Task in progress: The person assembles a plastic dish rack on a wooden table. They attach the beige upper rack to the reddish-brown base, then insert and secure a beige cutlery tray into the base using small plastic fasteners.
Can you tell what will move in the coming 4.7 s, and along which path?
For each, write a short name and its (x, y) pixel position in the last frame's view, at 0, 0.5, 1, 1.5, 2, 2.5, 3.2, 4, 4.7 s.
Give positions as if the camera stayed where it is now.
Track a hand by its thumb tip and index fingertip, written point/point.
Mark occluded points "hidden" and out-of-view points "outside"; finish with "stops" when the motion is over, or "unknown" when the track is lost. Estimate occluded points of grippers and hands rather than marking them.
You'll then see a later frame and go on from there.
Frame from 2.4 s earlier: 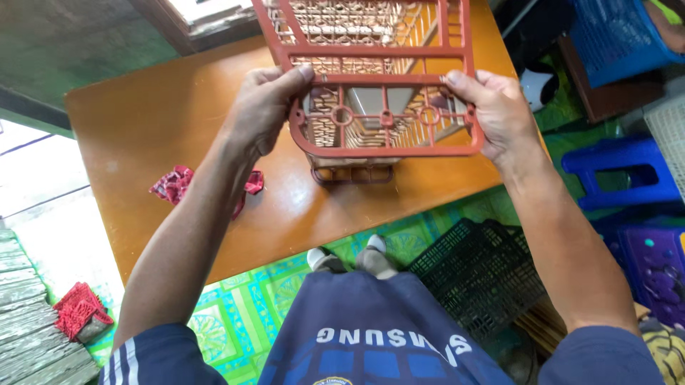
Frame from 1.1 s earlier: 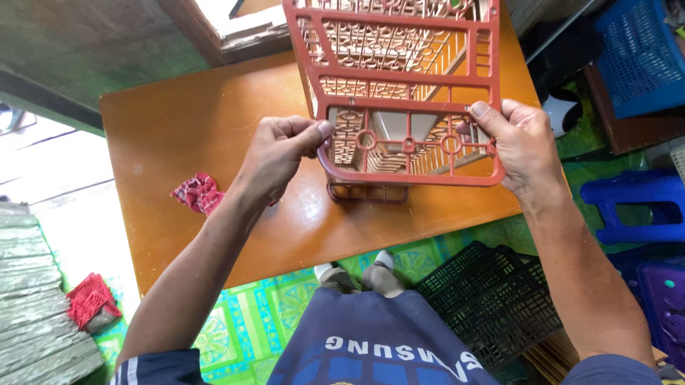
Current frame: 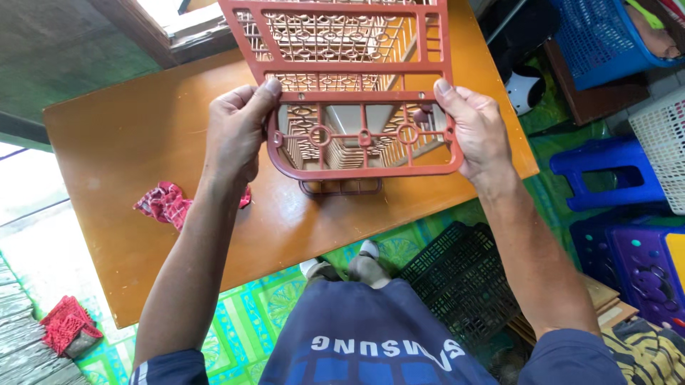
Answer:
reddish-brown and beige plastic dish rack: (353, 86) (339, 88) (340, 90) (336, 88) (345, 85) (353, 81) (352, 72) (351, 75) (345, 78)
left hand: (271, 82)/(285, 96) (390, 210)/(379, 199) (429, 162)/(436, 140) (427, 154)/(430, 140) (301, 191)/(311, 205) (296, 85)/(306, 97) (298, 93)/(308, 89) outside outside/(235, 8)
right hand: (444, 82)/(425, 92) (441, 83)/(408, 93) (440, 123)/(416, 125) (435, 129)/(416, 133) (445, 121)/(433, 113) (416, 45)/outside (410, 54)/outside (409, 56)/(452, 3) (405, 54)/outside

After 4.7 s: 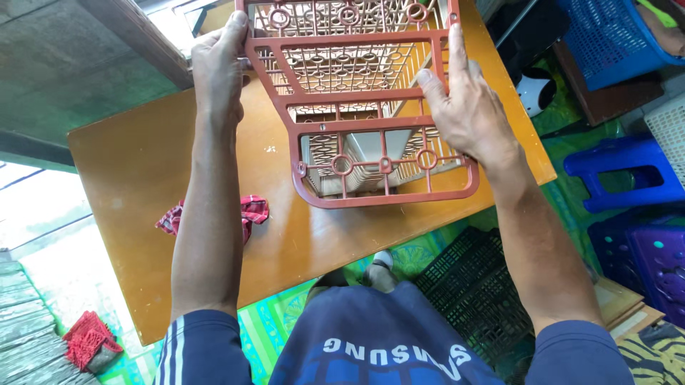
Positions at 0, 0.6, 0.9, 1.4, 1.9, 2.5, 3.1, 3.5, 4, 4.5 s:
reddish-brown and beige plastic dish rack: (364, 98) (377, 97) (385, 99) (398, 97) (390, 77) (306, 112) (317, 103) (321, 107) (322, 103) (341, 82)
left hand: (237, 12)/(256, 36) (283, 140)/(287, 154) (313, 165)/(316, 171) (298, 135)/(283, 120) (297, 131)/(299, 123) (188, 122)/(203, 118) (240, 157)/(251, 159) (263, 164)/(271, 166) (263, 164)/(275, 153) (260, 132)/(294, 134)
right hand: (423, 74)/(464, 19) (444, 165)/(431, 152) (411, 160)/(409, 162) (418, 182)/(417, 167) (443, 132)/(445, 118) (433, 109)/(424, 89) (417, 149)/(408, 110) (469, 75)/(476, 73) (484, 55)/(486, 52) outside

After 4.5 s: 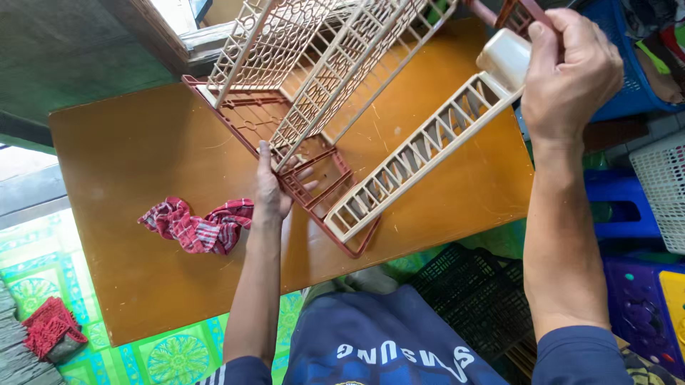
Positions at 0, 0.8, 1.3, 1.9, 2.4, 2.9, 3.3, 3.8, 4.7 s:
reddish-brown and beige plastic dish rack: (348, 107) (348, 99) (373, 111) (363, 137) (374, 136) (375, 132) (393, 119) (386, 116) (395, 117)
left hand: (258, 145)/(291, 148) (288, 155)/(295, 154) (279, 131)/(296, 139) (254, 144)/(273, 153) (294, 186)/(299, 161) (341, 144)/(327, 115) (462, 210)/(465, 187) (451, 202)/(453, 192) (399, 152)/(388, 141)
right hand: (546, 35)/(545, 23) (358, 173)/(368, 152) (300, 192)/(316, 192) (452, 152)/(456, 141) (469, 148)/(455, 147) (489, 184)/(471, 175) (467, 197)/(468, 172) (461, 195)/(464, 184) (501, 174)/(471, 168)

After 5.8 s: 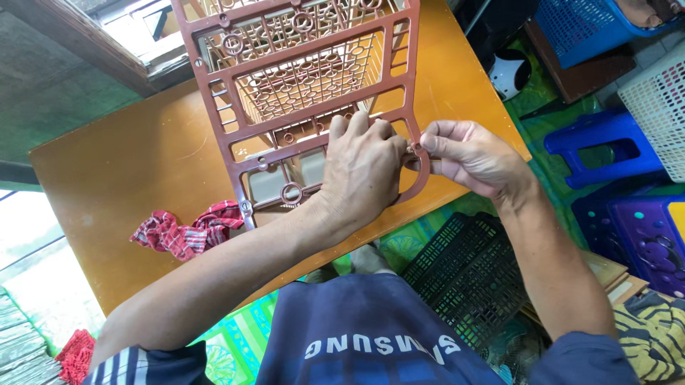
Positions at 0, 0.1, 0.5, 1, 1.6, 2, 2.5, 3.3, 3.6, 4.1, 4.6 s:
reddish-brown and beige plastic dish rack: (310, 96) (308, 97) (311, 95) (310, 94) (308, 102) (339, 115) (346, 106) (332, 95) (329, 93) (328, 97) (324, 92)
left hand: (400, 162)/(399, 155) (397, 166)/(397, 158) (406, 155)/(400, 149) (400, 157)/(392, 153) (400, 160)/(400, 151) (247, 164)/(261, 147) (247, 102)/(275, 94) (334, 199)/(339, 187) (323, 194)/(339, 184) (350, 206)/(353, 189) (347, 198)/(340, 182)
right hand: (430, 136)/(424, 143) (428, 136)/(422, 143) (406, 152)/(411, 136) (410, 149)/(417, 137) (407, 154)/(424, 136) (431, 153)/(441, 139) (442, 164)/(431, 174) (373, 172)/(367, 175) (358, 187)/(365, 167) (351, 188)/(347, 169) (347, 188)/(341, 169)

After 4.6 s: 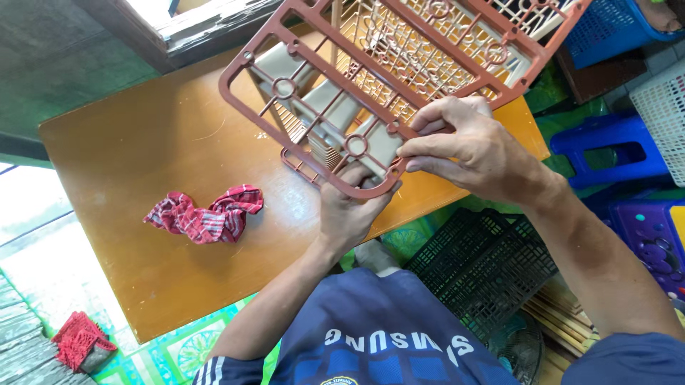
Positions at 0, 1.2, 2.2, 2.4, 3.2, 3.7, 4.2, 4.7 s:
reddish-brown and beige plastic dish rack: (391, 73) (397, 63) (411, 61) (411, 64) (413, 63) (415, 67) (417, 59) (418, 60)
left hand: (399, 185)/(391, 169) (371, 185)/(381, 183) (351, 169)/(364, 165) (346, 166)/(361, 169) (348, 171)/(361, 163) (348, 173)/(361, 170) (366, 170)/(366, 161) (369, 164)/(371, 152)
right hand: (410, 174)/(404, 155) (402, 181)/(392, 162) (375, 174)/(363, 154) (369, 178)/(358, 156) (369, 181)/(357, 159) (372, 183)/(358, 161) (385, 157)/(381, 137) (376, 157)/(376, 137)

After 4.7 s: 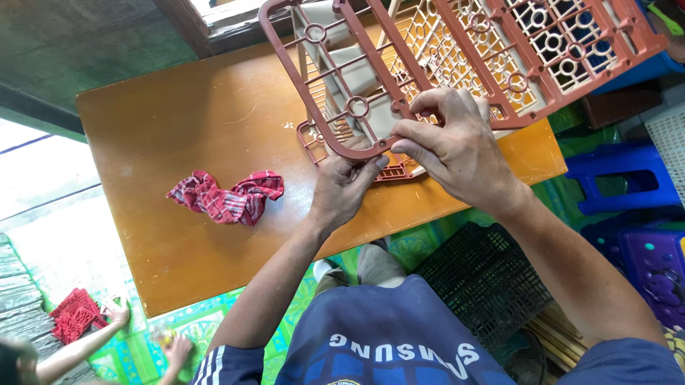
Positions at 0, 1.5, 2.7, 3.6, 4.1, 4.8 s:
left hand: (384, 160)/(387, 149) (385, 156)/(385, 156) (373, 154)/(373, 154) (369, 156)/(370, 170) (365, 157)/(379, 162) (361, 155)/(370, 164)
right hand: (393, 150)/(395, 132) (393, 158)/(385, 134) (391, 150)/(390, 130) (395, 157)/(387, 143) (391, 158)/(386, 144) (386, 159)/(380, 142)

